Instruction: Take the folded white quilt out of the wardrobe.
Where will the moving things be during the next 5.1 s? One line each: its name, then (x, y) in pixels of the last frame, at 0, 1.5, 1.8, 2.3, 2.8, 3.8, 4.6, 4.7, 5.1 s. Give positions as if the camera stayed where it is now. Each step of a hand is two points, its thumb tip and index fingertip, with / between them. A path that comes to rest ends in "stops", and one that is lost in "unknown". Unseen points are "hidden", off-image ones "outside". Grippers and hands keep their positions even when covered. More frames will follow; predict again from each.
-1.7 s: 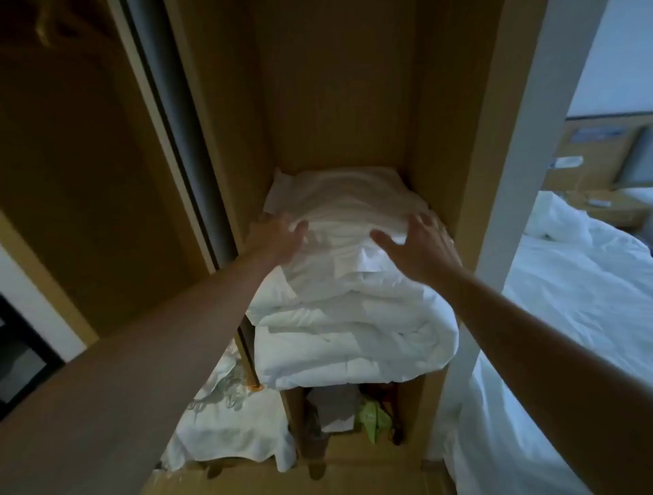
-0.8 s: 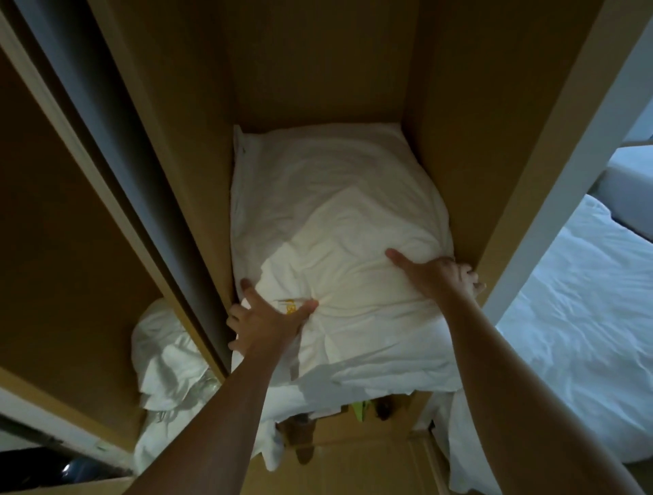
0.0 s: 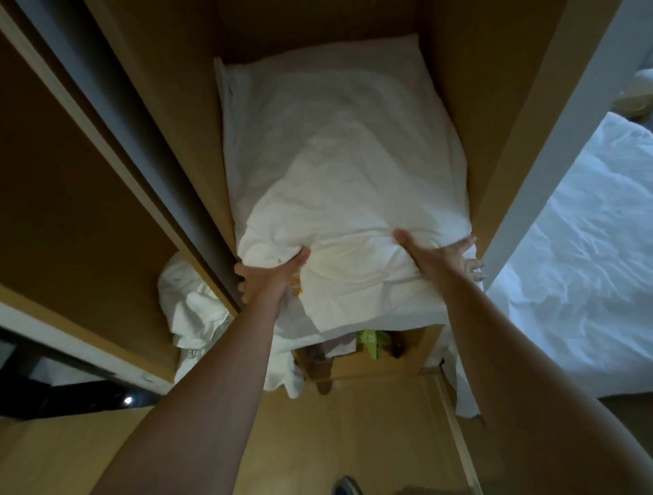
folded thick white quilt: (362, 322) (347, 393) (299, 488) outside hidden hidden outside outside outside
white quilt cover with orange logo: (345, 189) (349, 222) (325, 261) (370, 442) hidden hidden outside outside outside
left hand: (309, 243)/(246, 263) (299, 298)/(291, 294) (280, 364)/(284, 332) outside/(308, 480) outside unknown
right hand: (396, 231)/(474, 237) (427, 269)/(465, 289) (431, 339)/(485, 359) outside unknown

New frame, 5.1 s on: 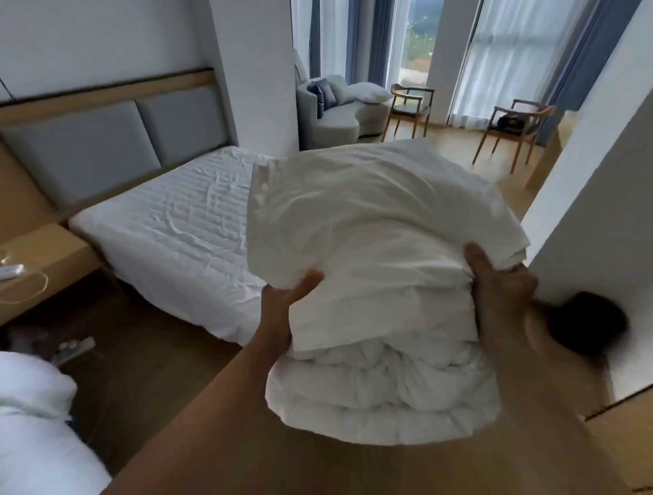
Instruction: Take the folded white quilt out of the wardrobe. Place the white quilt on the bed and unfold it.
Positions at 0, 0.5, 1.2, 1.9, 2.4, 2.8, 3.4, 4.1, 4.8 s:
folded thick white quilt: (383, 388) (299, 266) (252, 232) (251, 241) (290, 193) stops
white quilt cover with orange logo: (383, 235) (300, 154) (269, 163) (264, 168) (252, 159) (230, 160) (243, 206) (334, 294) (528, 279)
left hand: (319, 275)/(312, 277) (265, 169)/(262, 171) (246, 172)/(243, 173) (246, 162)/(241, 170) (242, 162)/(241, 155) (240, 154)/(245, 145) (262, 187)/(272, 178) (369, 280)/(366, 269) (551, 260)/(547, 246)
right hand: (469, 243)/(485, 243) (341, 158)/(346, 162) (283, 181)/(287, 188) (278, 174)/(288, 190) (260, 167)/(267, 168) (242, 156)/(253, 159) (262, 200)/(269, 193) (364, 292)/(377, 286) (562, 264)/(575, 256)

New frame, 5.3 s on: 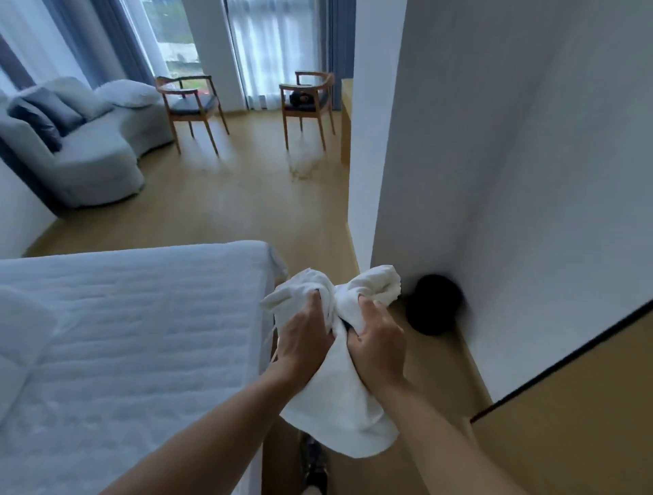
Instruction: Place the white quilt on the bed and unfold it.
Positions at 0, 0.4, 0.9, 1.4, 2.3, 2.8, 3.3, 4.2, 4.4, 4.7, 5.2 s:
white quilt cover with orange logo: (337, 367) (307, 222) (281, 134) (226, 110) (56, 116) outside outside outside outside outside outside
left hand: (336, 315)/(319, 302) (300, 195)/(291, 189) (273, 118)/(263, 115) (214, 97)/(203, 95) (20, 105)/(16, 112) outside outside outside outside outside outside
right hand: (350, 321)/(356, 302) (311, 193)/(316, 183) (280, 115)/(282, 107) (220, 93)/(217, 86) (33, 107)/(22, 102) outside outside outside outside outside outside

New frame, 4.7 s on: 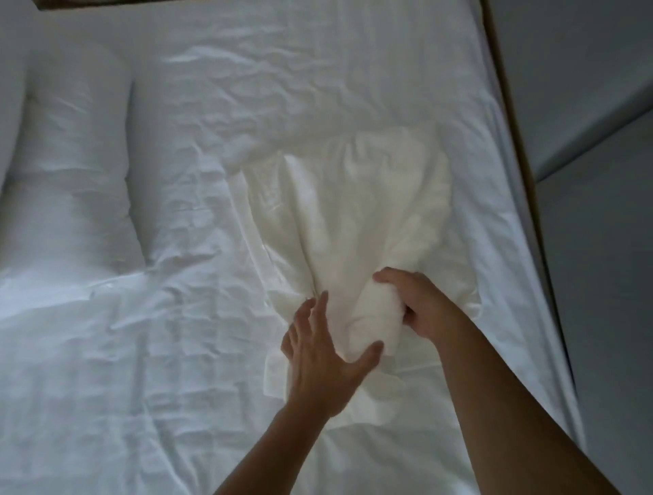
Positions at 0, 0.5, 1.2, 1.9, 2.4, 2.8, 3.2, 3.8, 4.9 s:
white quilt cover with orange logo: (352, 265) (361, 248) (334, 156) (336, 170) (335, 194) (375, 195) (384, 206) (371, 218) (360, 222)
left hand: (385, 344)/(326, 293) (385, 280)/(364, 252) (369, 76)/outside (325, 132)/(276, 119) (343, 181)/(328, 183) (459, 140)/(454, 138) (412, 275)/(382, 230) (454, 352)/(438, 324) (295, 326)/(258, 296)
right hand: (371, 277)/(373, 281) (384, 231)/(371, 238) (340, 255)/(361, 184) (345, 229)/(364, 195) (347, 226)/(364, 193) (423, 193)/(432, 184) (413, 221)/(406, 198) (421, 261)/(410, 230) (285, 294)/(308, 248)

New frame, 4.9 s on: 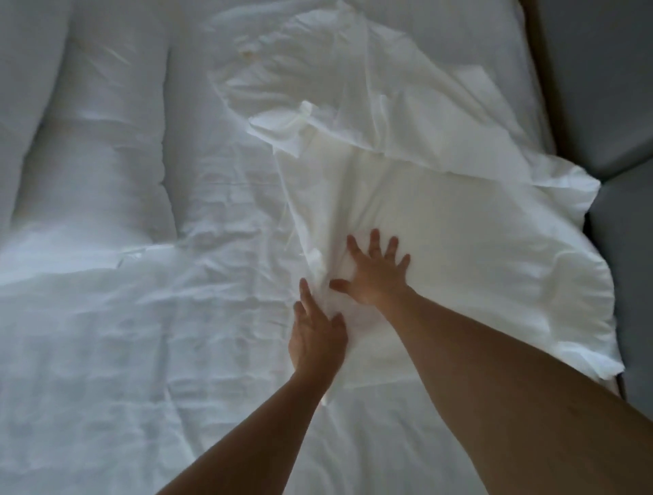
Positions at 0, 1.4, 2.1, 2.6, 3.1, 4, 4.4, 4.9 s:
white quilt cover with orange logo: (418, 209) (425, 106) (401, 131) (432, 117) (424, 129) (417, 155) (424, 160) (441, 181)
left hand: (340, 314)/(302, 279) (411, 150)/(381, 89) (323, 102)/(309, 105) (371, 132)/(371, 97) (357, 159)/(322, 130) (334, 190)/(327, 190) (331, 195)/(324, 195) (334, 215)/(319, 219)
right hand: (329, 280)/(353, 234) (423, 65)/(449, 32) (379, 108)/(403, 84) (382, 95)/(377, 99) (351, 101)/(354, 129) (330, 172)/(333, 172) (360, 160)/(360, 169) (396, 162)/(398, 143)

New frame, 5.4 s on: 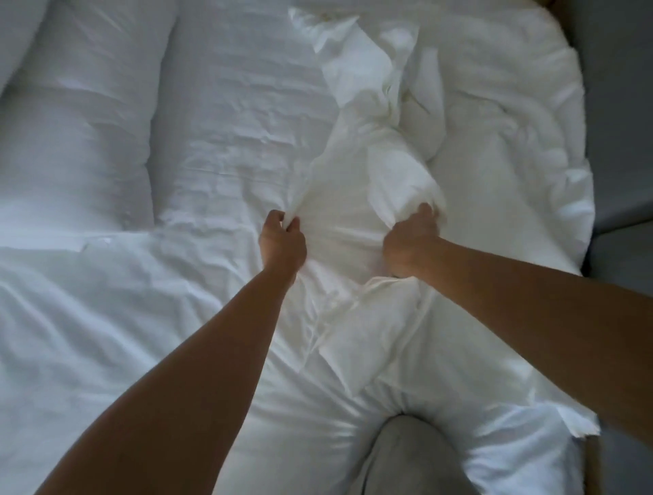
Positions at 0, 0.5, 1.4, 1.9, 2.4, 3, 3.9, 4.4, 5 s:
white quilt cover with orange logo: (444, 204) (452, 212) (459, 203) (451, 186) (461, 169) (457, 173) (468, 159) (461, 157) (469, 150)
left hand: (294, 220)/(292, 224) (357, 274)/(315, 244) (439, 262)/(428, 258) (371, 201)/(361, 199) (351, 154)/(369, 164) (359, 161)/(348, 159) (371, 167)/(377, 143) (404, 165)/(406, 142) (440, 203)/(467, 180)
right hand: (395, 255)/(399, 247) (382, 284)/(377, 246) (411, 141)/(417, 142) (360, 194)/(375, 197) (361, 147)/(368, 161) (487, 121)/(483, 121) (438, 111)/(454, 87) (463, 67)/(490, 78) (458, 89)/(463, 111)

